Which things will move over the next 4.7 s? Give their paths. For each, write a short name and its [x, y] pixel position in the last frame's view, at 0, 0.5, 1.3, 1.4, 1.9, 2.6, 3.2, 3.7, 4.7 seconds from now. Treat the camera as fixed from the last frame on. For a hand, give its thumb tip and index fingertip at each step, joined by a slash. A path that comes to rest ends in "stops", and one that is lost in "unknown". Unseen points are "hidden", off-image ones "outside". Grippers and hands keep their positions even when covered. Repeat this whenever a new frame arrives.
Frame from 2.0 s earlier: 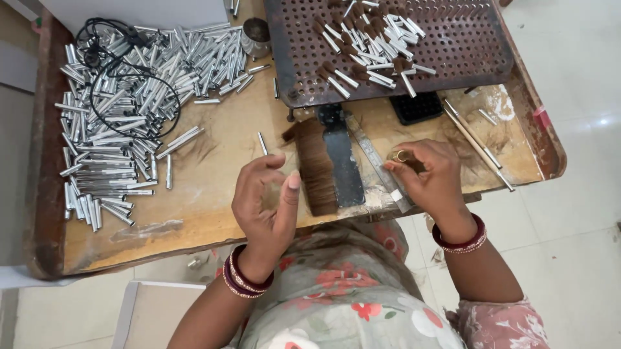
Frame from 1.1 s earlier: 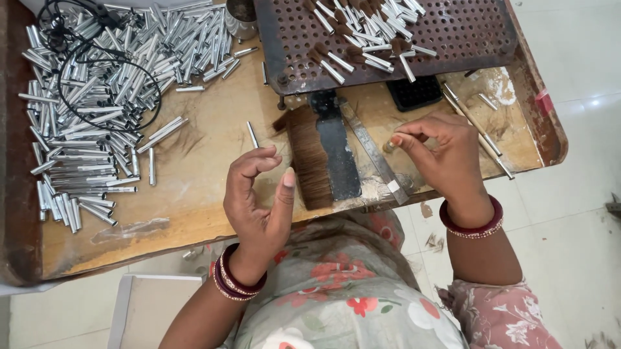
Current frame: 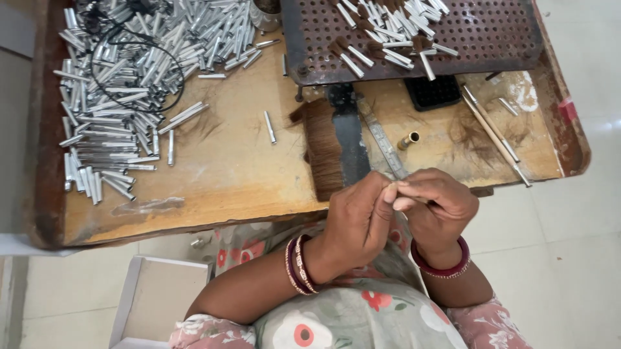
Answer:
tuft of brown bristles: [397, 190] [440, 185] [410, 198] [411, 202] [406, 211] [400, 210] hidden hidden hidden
silver metal ferrule: hidden hidden [391, 195] [395, 199] [393, 209] [386, 209] [372, 210] [324, 177] [326, 171]
wooden rod with metal tips: [496, 141] [496, 141] [496, 141] [496, 141] [496, 141] [496, 141] [496, 141] [501, 134] [394, 199]
left hand: [395, 190]/[395, 194] [220, 89]/[226, 77] [363, 201]/[379, 183] [364, 202]/[381, 187] [369, 209]/[379, 197] [369, 209]/[370, 201] [372, 218]/[371, 203] [327, 181]/[323, 177] [322, 176]/[323, 164]
right hand: [395, 201]/[405, 185] [452, 181]/[454, 178] [431, 200]/[422, 191] [434, 203]/[423, 194] [410, 212]/[413, 204] [405, 216]/[418, 197] [390, 224]/[392, 208] [506, 142]/[514, 139] [405, 204]/[411, 197]

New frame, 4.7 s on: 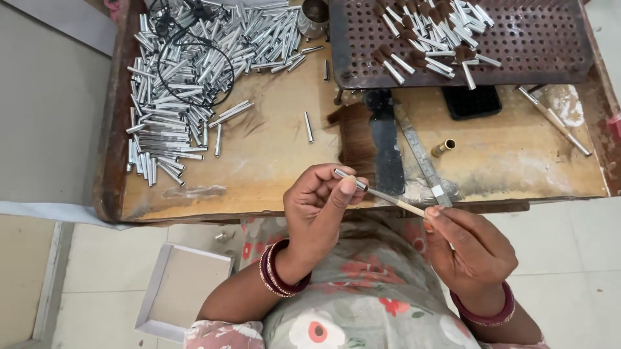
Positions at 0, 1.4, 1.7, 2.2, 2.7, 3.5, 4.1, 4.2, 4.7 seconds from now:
tuft of brown bristles: hidden hidden hidden [401, 218] [451, 197] [442, 195] hidden hidden hidden
silver metal ferrule: [350, 179] [398, 233] [399, 237] [408, 229] [458, 211] [451, 206] hidden hidden hidden
wooden rod with metal tips: [417, 210] [441, 141] stops
left hand: [346, 183]/[347, 172] [382, 214]/[382, 218] [380, 214]/[380, 219] [402, 237]/[401, 231] [415, 250]/[409, 235] [416, 247]/[415, 234] [349, 210]/[330, 159] [350, 211]/[333, 152] [317, 214]/[299, 159]
right hand: [428, 216]/[435, 209] [401, 242]/[411, 230] [402, 247]/[412, 236] [404, 254]/[416, 245] [464, 219]/[469, 213] [460, 217]/[457, 204] [447, 106]/[460, 93] [411, 168]/[420, 155] [367, 207]/[374, 199]

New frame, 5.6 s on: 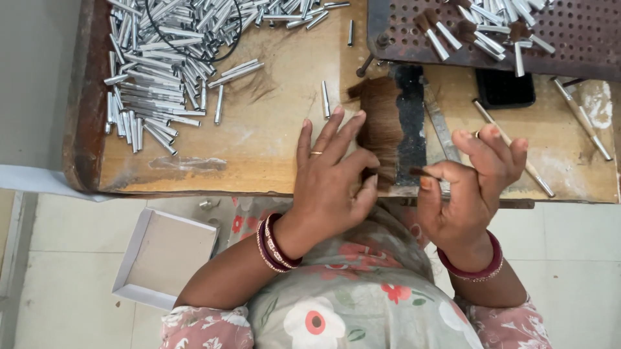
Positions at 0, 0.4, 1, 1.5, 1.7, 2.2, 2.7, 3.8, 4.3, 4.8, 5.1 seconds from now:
small brass cup: [484, 129] [484, 129] [484, 129] [484, 129] [484, 129] [484, 129] [492, 126] [517, 128] stops
tuft of brown bristles: [420, 172] [427, 192] [504, 138] [487, 130] [477, 125] [495, 129] [493, 126] [497, 133] [478, 186] [445, 173] [472, 195]
left hand: [372, 183]/[371, 169] [431, 194]/[420, 200] [447, 231]/[458, 185] [436, 164]/[432, 119] [408, 148]/[396, 114] [383, 135]/[370, 110] [369, 136]/[357, 115] [427, 157]/[420, 132] [471, 183]/[465, 184] [429, 173]/[427, 179] [454, 190]/[448, 195]
right hand: [420, 174]/[425, 172] [427, 196]/[440, 188] [522, 138]/[515, 141] [495, 123]/[497, 125] [485, 121]/[491, 122] [463, 168]/[523, 109] [464, 127]/[485, 123] [506, 131]/[505, 133] [502, 195]/[487, 186] [506, 198]/[519, 188] [462, 218]/[472, 176]

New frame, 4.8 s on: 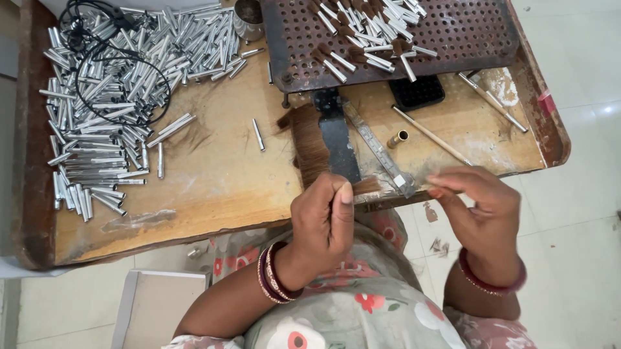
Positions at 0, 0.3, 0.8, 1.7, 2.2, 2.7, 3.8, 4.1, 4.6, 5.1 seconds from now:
small brass cup: [398, 139] [398, 139] [398, 139] [398, 139] [418, 156] [422, 152] [403, 152] stops
tuft of brown bristles: [363, 187] [393, 200] [416, 138] [407, 135] [419, 152] [427, 149] [409, 142] [417, 152] [397, 197] [412, 193]
left hand: [351, 190]/[353, 196] [376, 199]/[375, 204] [381, 159]/[367, 120] [387, 165]/[395, 90] [285, 169]/[277, 167] [285, 165]/[275, 160] [281, 168]/[270, 163] [324, 177]/[313, 162] [389, 199]/[387, 198] [381, 204]/[381, 214]
right hand: [431, 193]/[441, 182] [393, 222]/[395, 183] [424, 137]/[423, 140] [405, 154]/[438, 111] [399, 154]/[414, 148] [404, 156]/[417, 146] [405, 139]/[414, 138] [436, 149]/[433, 148] [418, 201]/[411, 193] [397, 204]/[404, 203]

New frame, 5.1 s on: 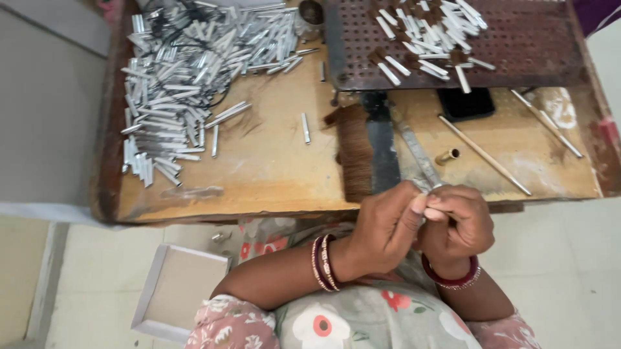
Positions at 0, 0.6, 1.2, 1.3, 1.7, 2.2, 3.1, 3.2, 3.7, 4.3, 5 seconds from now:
wooden rod with metal tips: [483, 154] [483, 154] [483, 154] [483, 154] [483, 154] [483, 154] [483, 154] [483, 154] [478, 156] [416, 210] [482, 159]
tuft of brown bristles: [448, 193] [464, 192] [426, 209] [426, 211] [422, 215] [424, 213] hidden hidden hidden hidden [390, 215]
silver metal ferrule: [227, 112] [228, 119] [408, 200] [411, 202] [410, 205] [398, 204] [460, 206] [439, 192] [359, 177] [350, 181] [398, 217]
silver metal ferrule: hidden hidden hidden hidden hidden hidden [352, 170] [333, 158] [231, 96] stops
left hand: [417, 198]/[415, 209] [223, 118]/[219, 114] [389, 207]/[395, 195] [390, 208]/[396, 196] [387, 213]/[396, 201] [387, 211]/[386, 203] [346, 186]/[360, 177] [336, 168]/[342, 149] [360, 188]/[359, 182] [355, 186]/[356, 178] [401, 228]/[399, 214]
right hand: [431, 202]/[437, 203] [475, 195]/[479, 188] [446, 212]/[436, 203] [445, 212]/[435, 203] [423, 212]/[433, 209] [430, 238]/[444, 201] [467, 219]/[471, 208] [460, 211]/[463, 199] [481, 156]/[493, 152] [421, 210]/[430, 205] [400, 232]/[407, 214]

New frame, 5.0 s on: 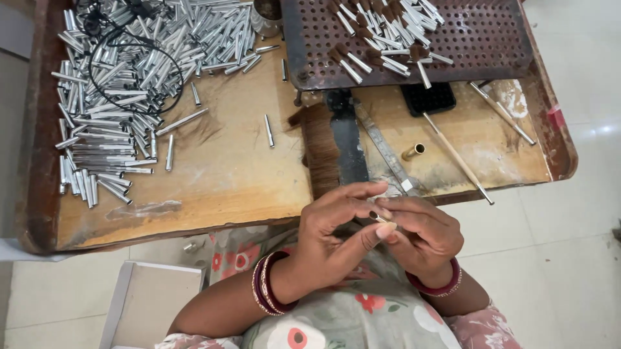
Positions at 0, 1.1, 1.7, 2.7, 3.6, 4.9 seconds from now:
tuft of brown bristles: [374, 214] [381, 209] [431, 196] hidden hidden hidden
silver metal ferrule: [383, 221] [387, 221] [439, 207] hidden hidden hidden
tuft of brown bristles: hidden hidden hidden hidden [330, 199] [387, 201]
left hand: [385, 229]/[383, 213] [384, 231]/[382, 225] [406, 259]/[402, 237] [302, 173]/[302, 152] [307, 194]/[281, 159] [385, 206]/[380, 210]
right hand: [384, 230]/[390, 211] [377, 234]/[388, 228] [446, 214]/[447, 208] [443, 77]/[447, 64] [334, 190]/[334, 185] [385, 213]/[391, 195]

